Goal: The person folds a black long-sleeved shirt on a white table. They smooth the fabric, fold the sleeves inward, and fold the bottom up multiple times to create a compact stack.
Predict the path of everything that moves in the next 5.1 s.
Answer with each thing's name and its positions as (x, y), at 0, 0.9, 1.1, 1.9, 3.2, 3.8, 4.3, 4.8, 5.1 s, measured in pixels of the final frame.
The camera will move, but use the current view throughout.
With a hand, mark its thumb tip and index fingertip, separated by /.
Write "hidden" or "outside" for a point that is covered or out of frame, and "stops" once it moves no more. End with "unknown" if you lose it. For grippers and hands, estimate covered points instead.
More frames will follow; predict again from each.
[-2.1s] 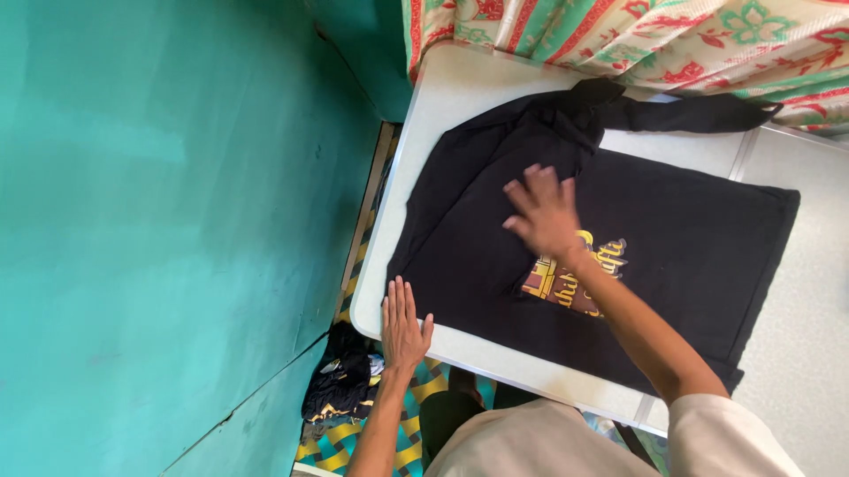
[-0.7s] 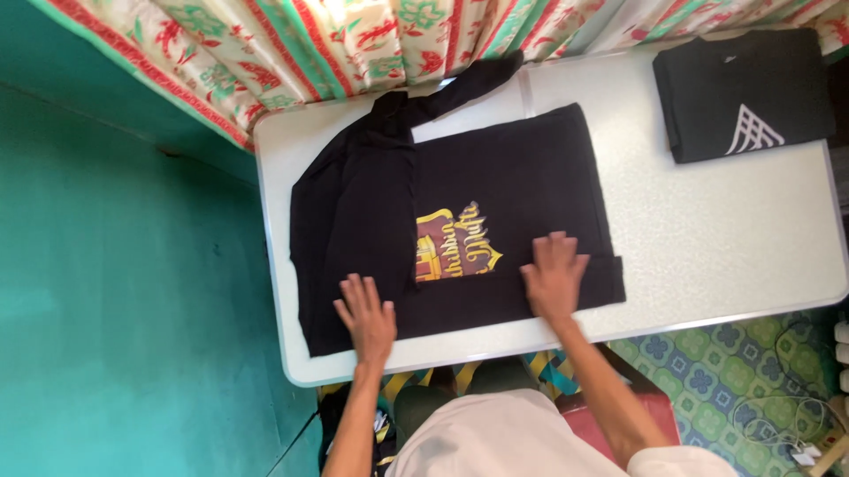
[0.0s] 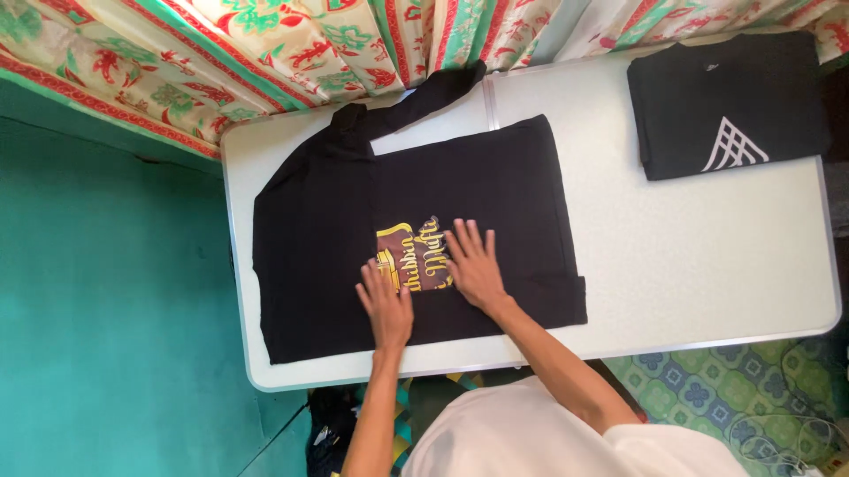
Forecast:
left hand: (405, 287)/(386, 264) (434, 215)/(428, 185) (422, 204)/(414, 177) (449, 173)/(436, 144) (447, 172)/(435, 142) (440, 172)/(435, 143) (449, 240)/(442, 214) (317, 277)/(297, 260) (312, 272)/(286, 260)
right hand: (447, 260)/(447, 230) (478, 208)/(476, 179) (546, 167)/(562, 137) (553, 108)/(553, 103) (547, 126)/(564, 99) (567, 202)/(581, 177) (532, 233)/(542, 204) (415, 266)/(407, 241) (569, 222)/(587, 197)

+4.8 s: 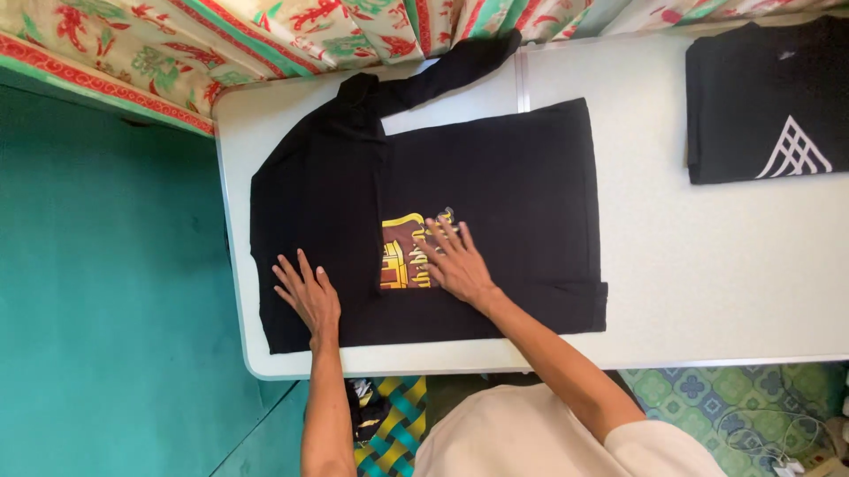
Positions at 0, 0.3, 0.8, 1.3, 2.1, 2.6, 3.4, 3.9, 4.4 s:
left hand: (319, 269)/(299, 251) (314, 265)/(287, 251) (305, 219)/(293, 195) (313, 184)/(300, 157) (291, 205)/(272, 180) (433, 166)/(438, 144) (443, 172)/(438, 137) (441, 173)/(437, 138) (484, 249)/(485, 215)
right hand: (422, 265)/(415, 238) (590, 230)/(613, 205) (454, 210)/(453, 180) (410, 184)/(407, 152) (503, 210)/(513, 179) (462, 166)/(460, 141) (562, 153)/(586, 121) (503, 220)/(510, 189) (513, 238)/(523, 209)

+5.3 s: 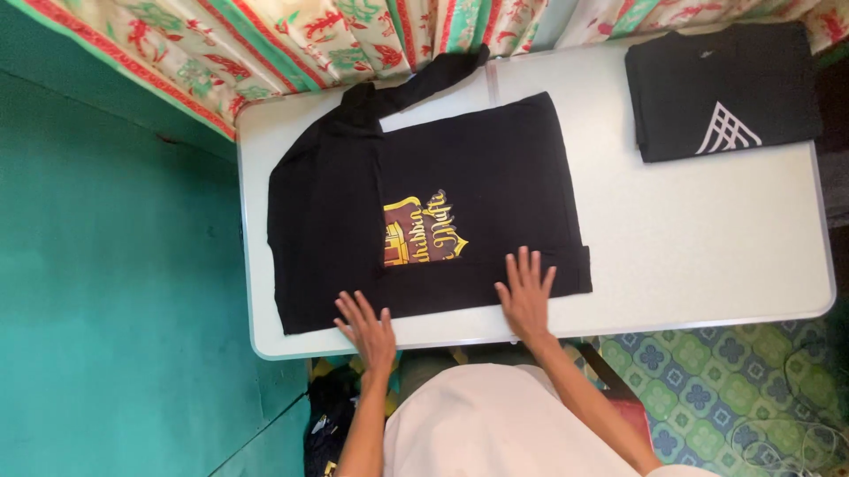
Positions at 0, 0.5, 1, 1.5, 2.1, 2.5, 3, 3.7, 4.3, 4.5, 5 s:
left hand: (384, 309)/(358, 291) (333, 325)/(300, 323) (295, 322)/(265, 309) (291, 319)/(260, 309) (287, 312)/(259, 301) (288, 313)/(260, 302) (290, 317)/(261, 304) (287, 311)/(275, 296) (357, 306)/(342, 281) (347, 310)/(330, 284) (424, 313)/(416, 284)
right hand: (496, 283)/(508, 254) (543, 270)/(556, 247) (320, 340)/(295, 323) (328, 217)/(322, 182) (310, 173)/(302, 147) (324, 122)/(318, 118) (424, 204)/(415, 186) (397, 156)/(415, 130) (410, 287)/(412, 260) (501, 270)/(511, 244) (496, 285)/(504, 258)

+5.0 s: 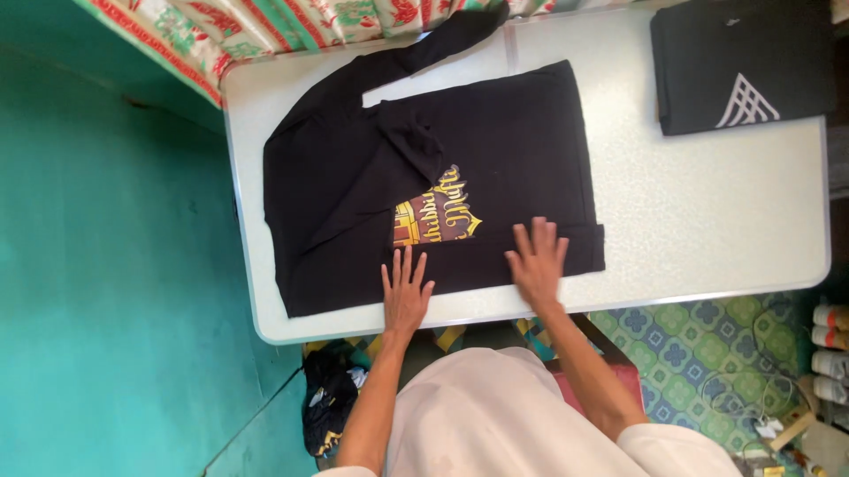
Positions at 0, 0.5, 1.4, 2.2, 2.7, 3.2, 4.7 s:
left hand: (432, 282)/(424, 253) (318, 318)/(295, 301) (344, 284)/(306, 271) (319, 297)/(300, 279) (302, 288)/(295, 285) (295, 297)/(292, 289) (319, 294)/(321, 292)
right hand: (506, 252)/(516, 224) (556, 239)/(571, 214) (392, 284)/(380, 261) (505, 173)/(510, 179) (487, 150)/(510, 134) (559, 160)/(579, 147) (559, 223)/(557, 221)

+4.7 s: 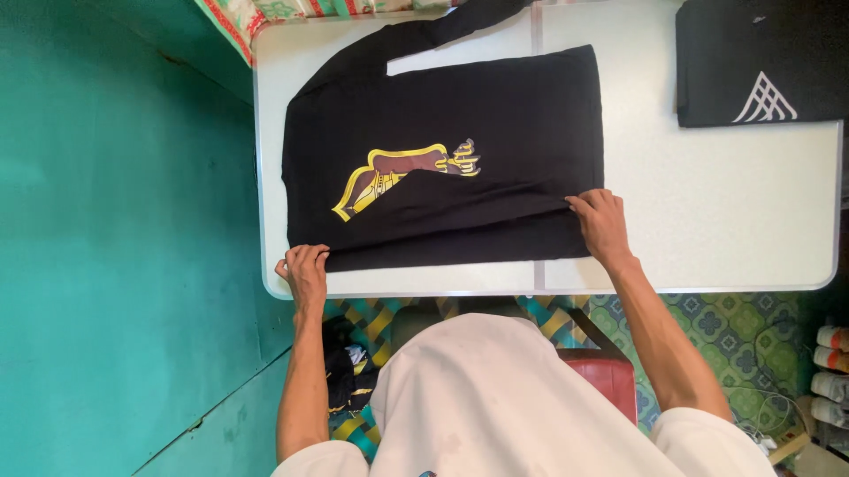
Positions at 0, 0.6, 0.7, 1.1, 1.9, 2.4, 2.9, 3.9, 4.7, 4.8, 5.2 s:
left hand: (327, 252)/(329, 249) (352, 259)/(350, 253) (349, 255)/(348, 253) (337, 244)/(334, 239) (370, 263)/(366, 254) (366, 262)/(365, 259) (338, 265)/(339, 256) (300, 274)/(302, 271) (305, 273)/(310, 265) (315, 279)/(309, 264) (325, 279)/(311, 264)
right hand: (568, 203)/(567, 201) (493, 241)/(485, 221) (500, 238)/(498, 232) (565, 190)/(585, 175) (581, 230)/(594, 236) (593, 234)/(598, 238) (588, 247)/(599, 236) (604, 232)/(621, 221) (600, 244)/(618, 233) stops

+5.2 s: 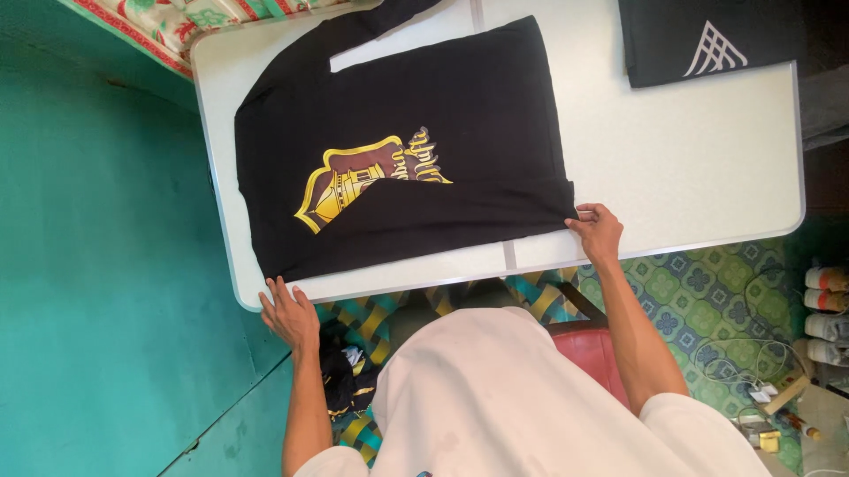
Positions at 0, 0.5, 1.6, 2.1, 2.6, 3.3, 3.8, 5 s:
left hand: (294, 288)/(278, 276) (433, 250)/(431, 242) (447, 252)/(446, 251) (396, 182)/(393, 174) (393, 177)/(387, 173) (448, 226)/(433, 197) (489, 239)/(485, 211) (358, 255)/(343, 231)
right hand: (566, 223)/(578, 209) (553, 191)/(558, 173) (564, 227)/(575, 224) (557, 187)/(566, 167) (554, 188)/(561, 165) (538, 185)/(553, 161) (550, 169)/(554, 164) (487, 209)/(490, 180)

